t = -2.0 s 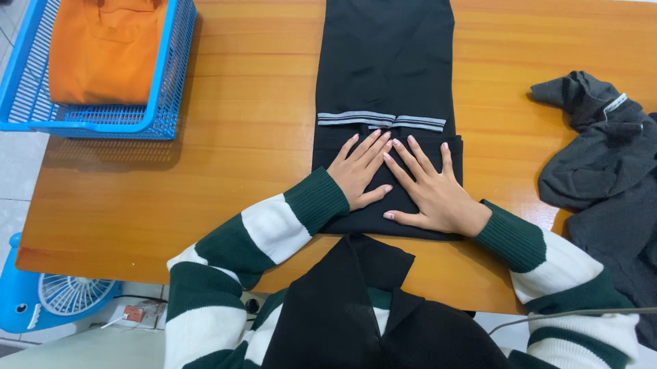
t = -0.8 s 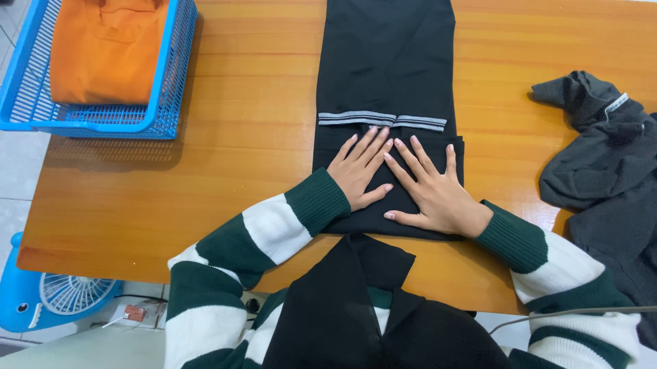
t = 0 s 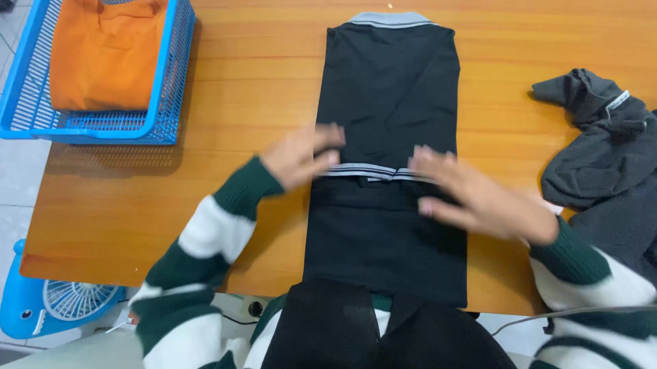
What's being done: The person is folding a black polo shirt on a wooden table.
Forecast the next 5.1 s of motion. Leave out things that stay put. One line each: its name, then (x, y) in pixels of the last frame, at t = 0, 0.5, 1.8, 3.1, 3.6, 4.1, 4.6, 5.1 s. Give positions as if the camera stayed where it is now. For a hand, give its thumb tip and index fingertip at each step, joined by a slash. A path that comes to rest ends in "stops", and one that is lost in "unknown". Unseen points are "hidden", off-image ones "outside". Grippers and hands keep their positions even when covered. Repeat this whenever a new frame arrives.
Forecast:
black polo shirt with grey collar: (387, 154) (393, 149) (404, 107) (413, 157) (417, 168) (396, 148) stops
left hand: (335, 163)/(341, 142) (340, 108)/(335, 73) (317, 49)/(319, 36) (323, 148)/(341, 125) (385, 242)/(411, 210) (336, 169)/(352, 135) (345, 187)/(342, 150) (322, 149)/(316, 143)
right hand: (425, 214)/(411, 168) (419, 140)/(425, 93) (504, 57)/(520, 48) (422, 259)/(415, 236) (438, 176)/(431, 131) (426, 229)/(413, 180) (432, 191)/(427, 154) (463, 133)/(464, 126)

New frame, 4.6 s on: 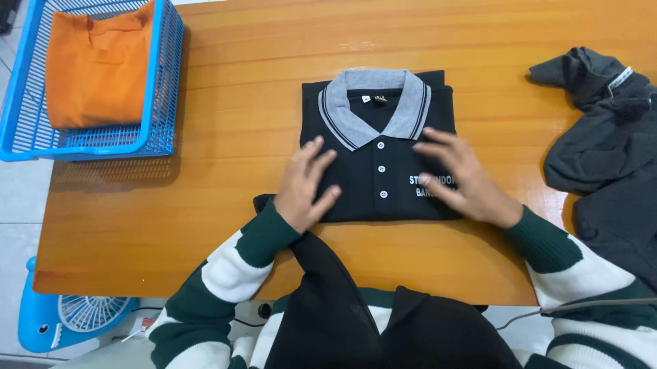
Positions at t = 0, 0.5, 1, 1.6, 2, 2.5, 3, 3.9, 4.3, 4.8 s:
left hand: (334, 188)/(329, 151) (310, 151)/(303, 146) (318, 108)/(303, 112) (311, 106)/(297, 94) (310, 96)/(297, 93) (312, 144)/(299, 119) (307, 145)/(295, 130) (315, 201)/(306, 169) (311, 218)/(305, 174) (311, 225)/(305, 186)
right hand: (422, 187)/(414, 150) (451, 125)/(451, 117) (445, 80)/(447, 90) (447, 81)/(454, 68) (442, 79)/(452, 68) (442, 102)/(448, 75) (456, 94)/(457, 85) (469, 153)/(466, 137) (462, 207)/(456, 132) (459, 207)/(454, 155)

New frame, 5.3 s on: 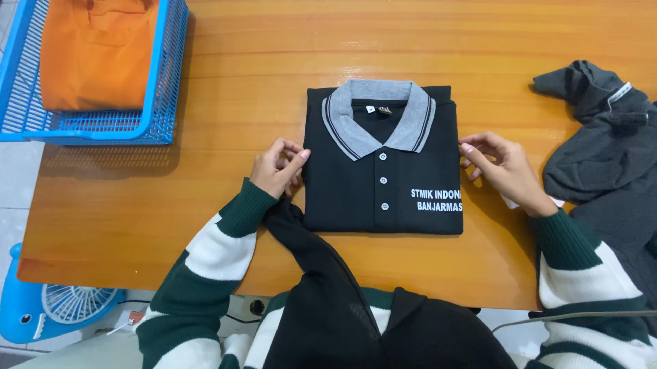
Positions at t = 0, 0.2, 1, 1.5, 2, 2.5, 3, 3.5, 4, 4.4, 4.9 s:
left hand: (306, 154)/(301, 155) (311, 150)/(308, 153) (321, 108)/(305, 102) (318, 111)/(308, 94) (331, 104)/(340, 103) (351, 112)/(351, 106) (354, 107)/(347, 100) (353, 114)/(350, 109) (355, 114)/(355, 101) (375, 145)/(363, 99) (377, 146)/(366, 100)
right hand: (467, 151)/(461, 145) (468, 146)/(460, 141) (450, 117)/(451, 112) (449, 116)/(460, 101) (426, 127)/(428, 121) (367, 147)/(380, 146) (383, 144)/(391, 139) (414, 108)/(407, 92) (419, 97)/(422, 87) (410, 104)/(419, 78) (383, 138)/(404, 87)

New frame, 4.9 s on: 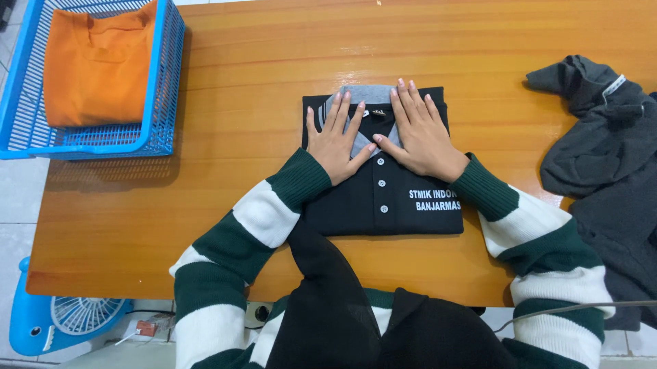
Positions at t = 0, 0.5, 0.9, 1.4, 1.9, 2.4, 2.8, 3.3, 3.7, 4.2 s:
left hand: (372, 149)/(360, 103) (367, 145)/(361, 99) (367, 145)/(360, 101) (366, 145)/(361, 102) (363, 141)/(346, 93) (384, 172)/(374, 119) (381, 185)/(383, 138) (381, 186)/(385, 141) (380, 186)/(384, 141) (365, 166)/(382, 138)
right hand: (379, 140)/(397, 90) (394, 126)/(416, 77) (399, 121)/(420, 76) (379, 145)/(401, 93) (377, 146)/(396, 94) (361, 175)/(377, 105) (348, 206)/(348, 143) (348, 219)/(346, 145) (348, 212)/(338, 154) (345, 254)/(321, 218)

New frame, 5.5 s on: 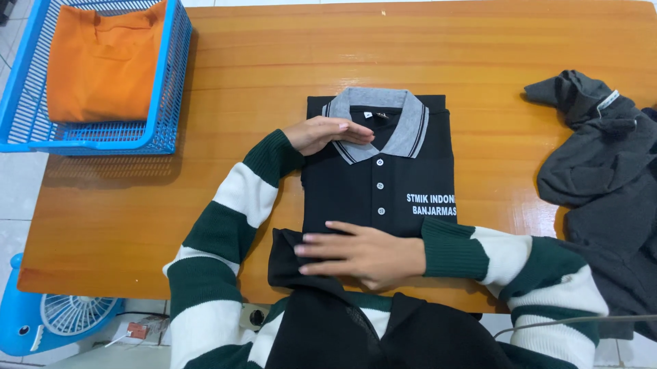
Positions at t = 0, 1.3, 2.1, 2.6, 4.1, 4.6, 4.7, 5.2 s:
black polo shirt with grey collar: (380, 163) (380, 163) (379, 150) stops
left hand: (347, 123)/(368, 133) (359, 134)/(364, 135) (357, 129)/(361, 127) (359, 133)/(362, 129) stops
right hand: (353, 273)/(308, 265) (360, 183)/(361, 140) (366, 168)/(358, 137) stops

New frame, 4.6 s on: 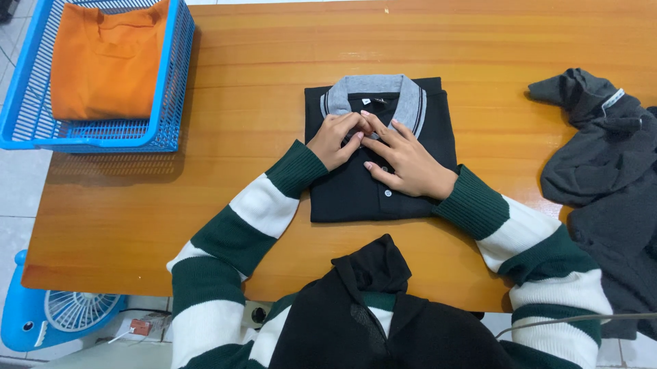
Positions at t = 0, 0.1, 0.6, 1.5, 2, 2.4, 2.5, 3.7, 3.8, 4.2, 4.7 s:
left hand: (361, 134)/(364, 131) (362, 134)/(364, 131) (362, 135)/(364, 131) (361, 134)/(366, 132) (366, 145)/(366, 112) (365, 144)/(366, 113) (365, 144)/(366, 113) (365, 144)/(366, 114) (365, 144)/(366, 113) (365, 144)/(366, 113) (365, 143)/(364, 108)
right hand: (369, 169)/(363, 138) (369, 169)/(363, 139) (369, 169)/(363, 139) (370, 166)/(364, 134) (372, 166)/(373, 127) stops

